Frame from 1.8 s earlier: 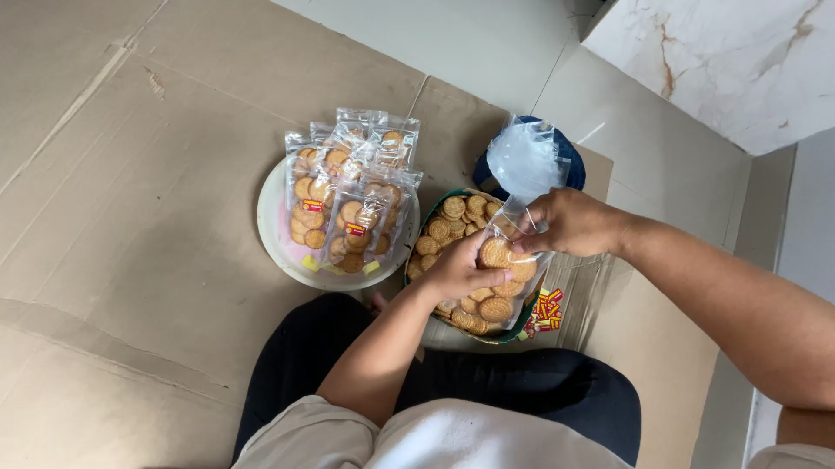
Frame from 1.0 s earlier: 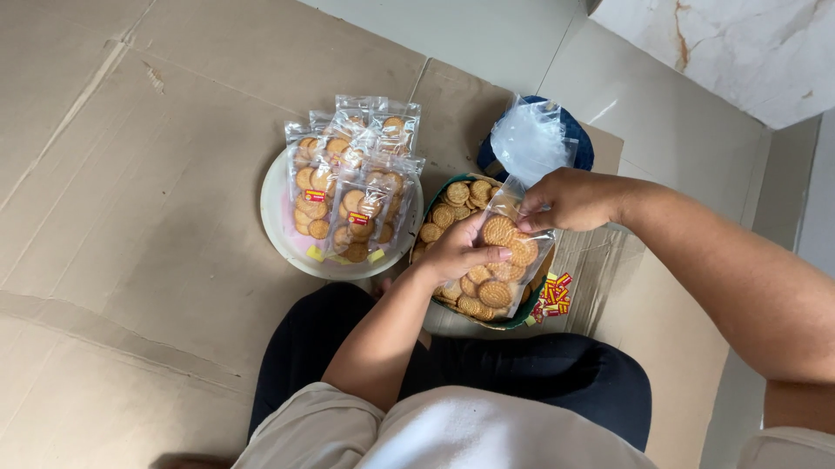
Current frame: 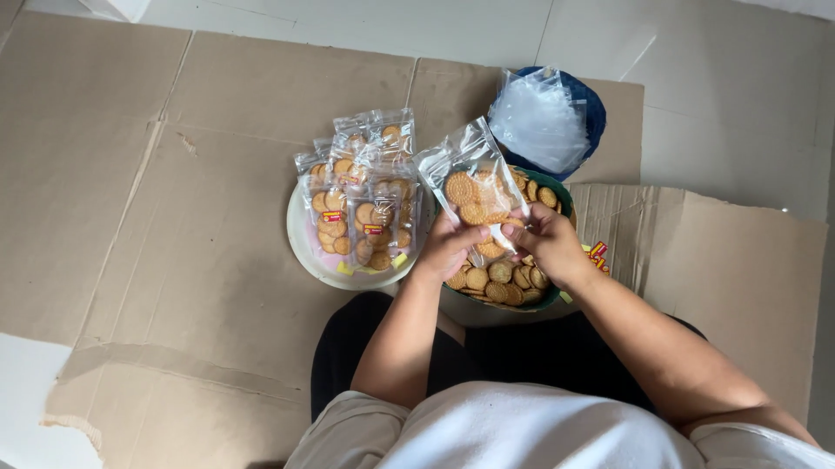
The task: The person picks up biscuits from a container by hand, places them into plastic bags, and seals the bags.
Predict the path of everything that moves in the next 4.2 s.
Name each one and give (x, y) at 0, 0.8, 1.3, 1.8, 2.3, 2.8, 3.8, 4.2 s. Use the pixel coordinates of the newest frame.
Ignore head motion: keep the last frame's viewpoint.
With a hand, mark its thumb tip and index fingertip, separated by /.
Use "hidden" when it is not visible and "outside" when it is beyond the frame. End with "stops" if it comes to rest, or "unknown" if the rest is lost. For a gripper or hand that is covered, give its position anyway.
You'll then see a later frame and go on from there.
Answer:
clear zip bag of biscuits: (475, 193) (498, 216) (504, 223) (509, 212) (524, 224) (519, 227) (489, 211) (507, 223)
left hand: (488, 232)/(473, 191) (490, 262)/(486, 197) (494, 252)/(496, 206) (507, 273)/(493, 195) (503, 250)/(505, 216) (504, 254)/(503, 213) (492, 244)/(488, 206) (509, 270)/(506, 221)
right hand: (504, 227)/(507, 218) (518, 217)/(516, 210) (519, 225)/(513, 217) (513, 225)/(518, 217) (516, 237)/(519, 230) (534, 207)/(529, 168) (530, 237)/(532, 231) (528, 196)/(518, 173)

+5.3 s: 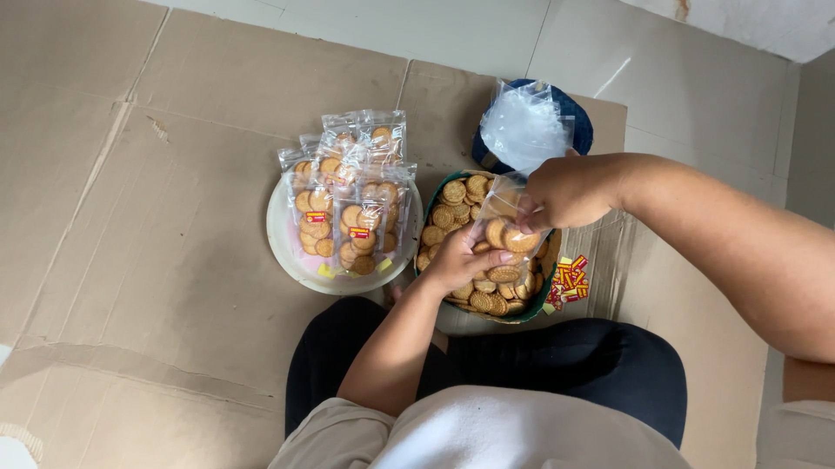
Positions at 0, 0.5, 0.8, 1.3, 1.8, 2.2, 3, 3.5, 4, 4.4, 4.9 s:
clear zip bag of biscuits: (509, 234) (510, 236) (511, 241) (518, 212) (514, 214) (507, 210) (509, 227) (510, 227) (516, 235) stops
left hand: (512, 262)/(511, 229) (511, 268)/(507, 234) (512, 263)/(516, 234) (500, 238)/(499, 223) (495, 225)/(488, 211) (487, 221)/(481, 206) (494, 244)/(494, 218) (492, 238)/(492, 214) (499, 264)/(500, 216) (495, 263)/(498, 220) (487, 237)/(493, 211)
right hand: (519, 231)/(536, 230) (530, 234)/(514, 232) (532, 250)/(529, 240) (552, 212)/(549, 205) (553, 218)/(550, 209) (542, 214)/(539, 201) (536, 243)/(527, 225) (540, 242)/(526, 227) (553, 249)/(537, 231) (547, 250)/(525, 239) (550, 253)/(514, 231)

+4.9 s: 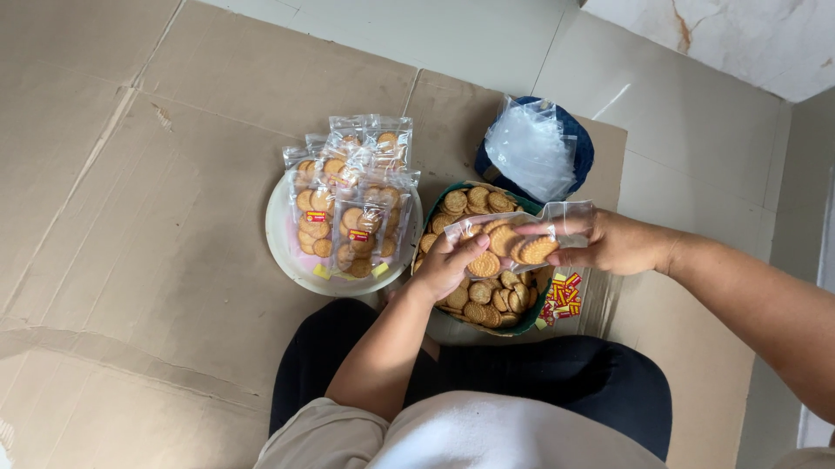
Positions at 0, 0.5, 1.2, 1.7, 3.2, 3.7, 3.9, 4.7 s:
clear zip bag of biscuits: (517, 241) (520, 245) (517, 246) (511, 234) (523, 278) (526, 289) (516, 279) (482, 222)
left hand: (490, 244)/(497, 219) (494, 275)/(506, 220) (485, 264)/(500, 212) (487, 256)/(487, 222) (511, 287)/(518, 273) (518, 286)/(526, 279) (510, 278)/(516, 266) (472, 230)/(472, 205)
right hand: (552, 262)/(518, 239) (561, 258)/(537, 240) (557, 265)/(523, 244) (545, 249)/(538, 227) (552, 280)/(538, 253) (543, 278)/(537, 269) (537, 256)/(527, 256) (484, 295)/(484, 289)

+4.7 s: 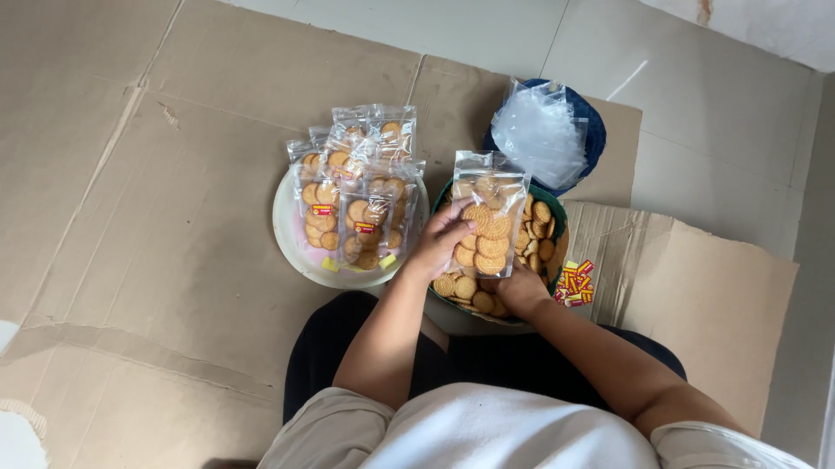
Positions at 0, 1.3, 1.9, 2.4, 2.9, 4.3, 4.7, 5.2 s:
clear zip bag of biscuits: (487, 218) (505, 244) (512, 259) (501, 249) (489, 228) (490, 243) (497, 257) (486, 252)
round golden biscuit: hidden (550, 189) (529, 248) (513, 248) (499, 225) hidden hidden hidden
round golden biscuit: hidden hidden hidden hidden hidden (496, 226) (493, 243) hidden
left hand: (477, 227)/(476, 201) (482, 256)/(496, 226) (488, 266)/(505, 237) (487, 260)/(501, 229) (465, 244)/(475, 209) (476, 251)/(488, 219) (500, 263)/(502, 230) (497, 259)/(491, 227)
right hand: (494, 290)/(494, 285) (555, 195)/(565, 175) (540, 235)/(538, 233) (554, 230)/(535, 240) (535, 224)/(534, 227) (516, 231)/(516, 219) (509, 241)/(498, 222) (498, 232)/(501, 223)

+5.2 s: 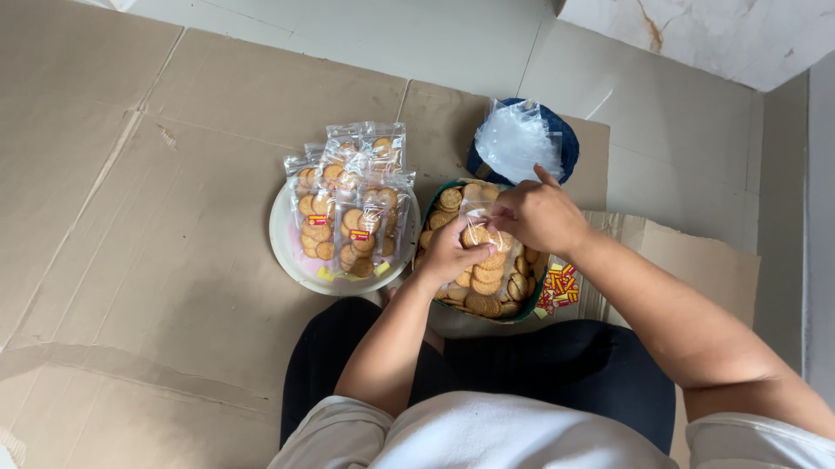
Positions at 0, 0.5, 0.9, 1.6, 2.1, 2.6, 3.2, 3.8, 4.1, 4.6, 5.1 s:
clear zip bag of biscuits: (485, 248) (490, 267) (507, 275) (511, 275) (510, 277) (502, 267) (514, 270) (510, 273) (509, 278) (510, 276) (507, 269)
left hand: (497, 254)/(489, 224) (499, 229)/(495, 220) (494, 232)/(495, 228) (484, 232)/(492, 229) (500, 242)/(501, 242) (468, 223)/(475, 230) (485, 234)/(489, 232) (484, 237)/(486, 233) (495, 248)/(496, 242) (489, 245)/(488, 240) (472, 239)/(469, 237)
right hand: (496, 227)/(499, 219) (500, 226)/(501, 223) (506, 234)/(506, 233) (505, 237)/(505, 236) (499, 243)/(505, 241) (514, 230)/(510, 231) (501, 233)/(506, 233) (510, 232)/(511, 236) (496, 240)/(500, 241) (491, 239)/(501, 241) (508, 234)/(507, 237)

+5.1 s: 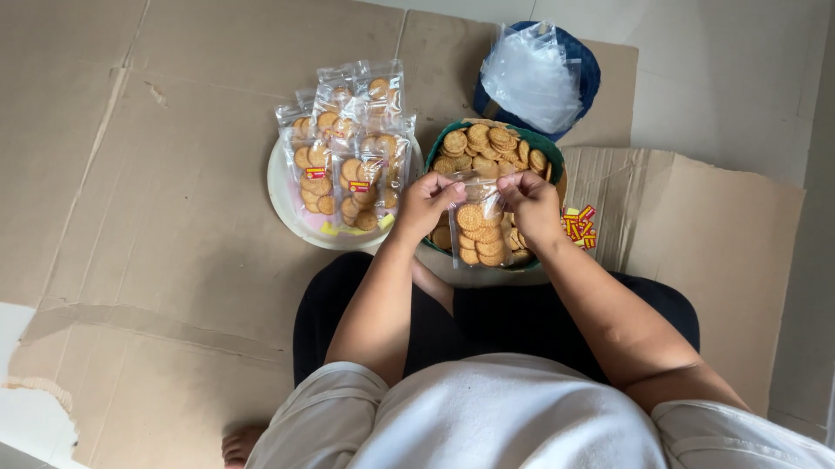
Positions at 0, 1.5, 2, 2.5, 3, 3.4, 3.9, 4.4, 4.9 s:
clear zip bag of biscuits: (480, 223) (490, 108) (490, 108) (490, 108) (490, 108) (490, 108) (490, 108) (490, 108) (454, 154)
left hand: (461, 188)/(458, 186) (263, 249)/(205, 221) (284, 231)/(230, 209) (285, 261)/(233, 246) (272, 254)/(222, 243) (243, 246)/(218, 250) (273, 241)/(227, 231) (285, 204)/(267, 181) (431, 190)/(423, 171)
right hand: (501, 180)/(500, 184) (627, 159)/(650, 141) (609, 143)/(647, 116) (592, 153)/(639, 126) (576, 178)/(598, 137) (624, 174)/(637, 145) (704, 273)/(680, 276) (484, 187)/(491, 192) (469, 182)/(471, 184)

